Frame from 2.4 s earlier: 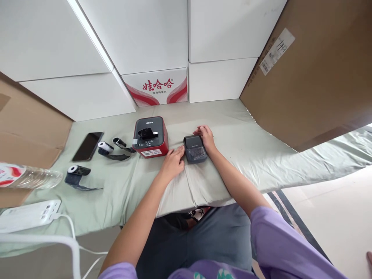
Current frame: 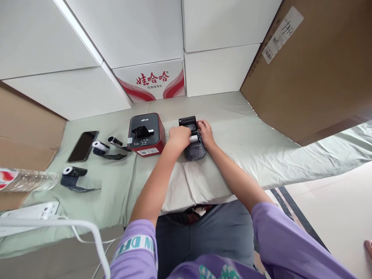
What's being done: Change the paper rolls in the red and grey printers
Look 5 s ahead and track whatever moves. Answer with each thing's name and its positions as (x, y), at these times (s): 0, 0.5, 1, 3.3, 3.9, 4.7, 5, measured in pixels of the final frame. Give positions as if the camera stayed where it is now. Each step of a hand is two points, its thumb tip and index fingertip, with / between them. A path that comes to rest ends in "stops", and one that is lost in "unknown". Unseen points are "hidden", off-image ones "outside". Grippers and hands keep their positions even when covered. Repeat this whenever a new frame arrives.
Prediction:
white paper roll with dark tail: (194, 139) (194, 139) (193, 135) (99, 168) stops
black-wrapped paper roll with long tail: (74, 171) (74, 171) (74, 171) hidden (67, 150) (190, 133) (191, 134)

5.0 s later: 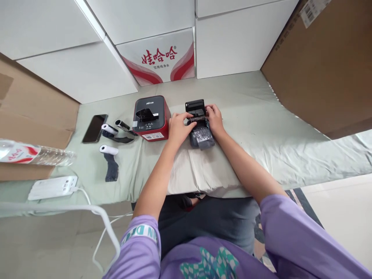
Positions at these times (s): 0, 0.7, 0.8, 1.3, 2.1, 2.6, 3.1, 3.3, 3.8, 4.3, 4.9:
left hand: (195, 123)/(195, 118) (191, 117)/(191, 112) (190, 115)/(187, 110) (194, 128)/(193, 114) (195, 130)/(194, 116) (193, 132)/(195, 116) (195, 130)/(196, 117) (187, 126)/(190, 112) (136, 122)/(134, 105) (139, 121)/(135, 106) (138, 116)/(143, 111)
right hand: (206, 105)/(204, 109) (207, 104)/(201, 105) (208, 104)/(203, 107) (206, 125)/(200, 116) (205, 129)/(198, 116) (206, 127)/(199, 115) (205, 128)/(199, 115) (206, 122)/(202, 111) (212, 111)/(209, 106) (212, 110)/(209, 105) (213, 108)/(209, 104)

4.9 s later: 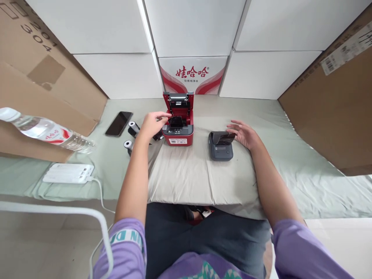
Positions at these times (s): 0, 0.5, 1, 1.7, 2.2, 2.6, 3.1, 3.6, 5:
black-wrapped paper roll with white end: (177, 122) (179, 118) (167, 132) (149, 151) stops
thin black paper roll: hidden hidden hidden (144, 121) (145, 110) (167, 104) (177, 118) (177, 118) hidden
left hand: (167, 120)/(172, 116) (174, 123)/(178, 121) unknown
right hand: (237, 126)/(232, 121) (237, 126)/(232, 122) (236, 127)/(233, 122) (235, 128)/(233, 123) (235, 128)/(233, 123) (235, 128)/(233, 123) (236, 127)/(234, 123) (236, 126)/(234, 122) (185, 96)/(186, 91)

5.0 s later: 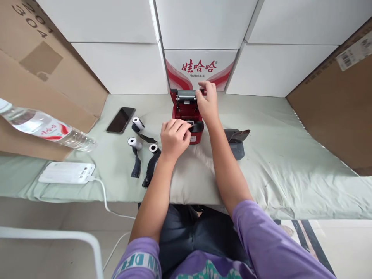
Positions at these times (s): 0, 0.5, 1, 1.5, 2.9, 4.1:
left hand: (185, 130)/(192, 129) (179, 125)/(180, 120) (175, 120)/(171, 113) (174, 121)/(171, 115) (175, 118)/(173, 113) (217, 150)/(221, 143)
right hand: (194, 92)/(195, 86) (198, 114)/(200, 106) (198, 117)/(198, 106) (197, 118)/(198, 106) (202, 117)/(201, 112) (222, 157)/(242, 130)

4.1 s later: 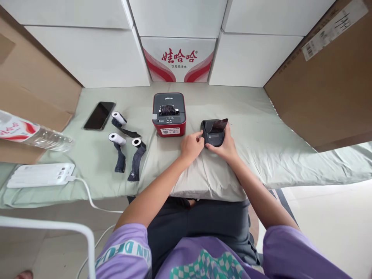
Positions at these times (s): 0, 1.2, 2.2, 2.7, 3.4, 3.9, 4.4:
black-wrapped paper roll with long tail: hidden (211, 126) (215, 102) (46, 133) (91, 156) stops
black-wrapped paper roll with white end: (139, 144) (139, 144) (139, 144) (138, 143) (138, 142) (149, 144) (194, 122)
right hand: (205, 145)/(223, 119) (225, 118)/(218, 114) (212, 110)/(217, 99) (44, 135)/(45, 128) (123, 140)/(130, 138) (146, 148)/(142, 143) (195, 119)/(185, 110)

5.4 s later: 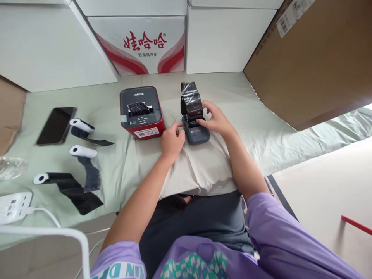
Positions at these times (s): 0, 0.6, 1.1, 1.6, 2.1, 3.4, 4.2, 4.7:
left hand: (180, 132)/(184, 127) (180, 131)/(184, 127) (188, 127)/(191, 117) (197, 124)/(199, 119) (190, 123)/(194, 123) (118, 108)/(114, 103) (121, 110)/(127, 106) (133, 108)/(138, 107)
right hand: (195, 120)/(200, 113) (206, 112)/(204, 128) (205, 102)/(197, 93) (205, 103)/(195, 98) (199, 111)/(192, 106) (155, 113)/(160, 98) (152, 116)/(157, 103) (152, 117)/(158, 104)

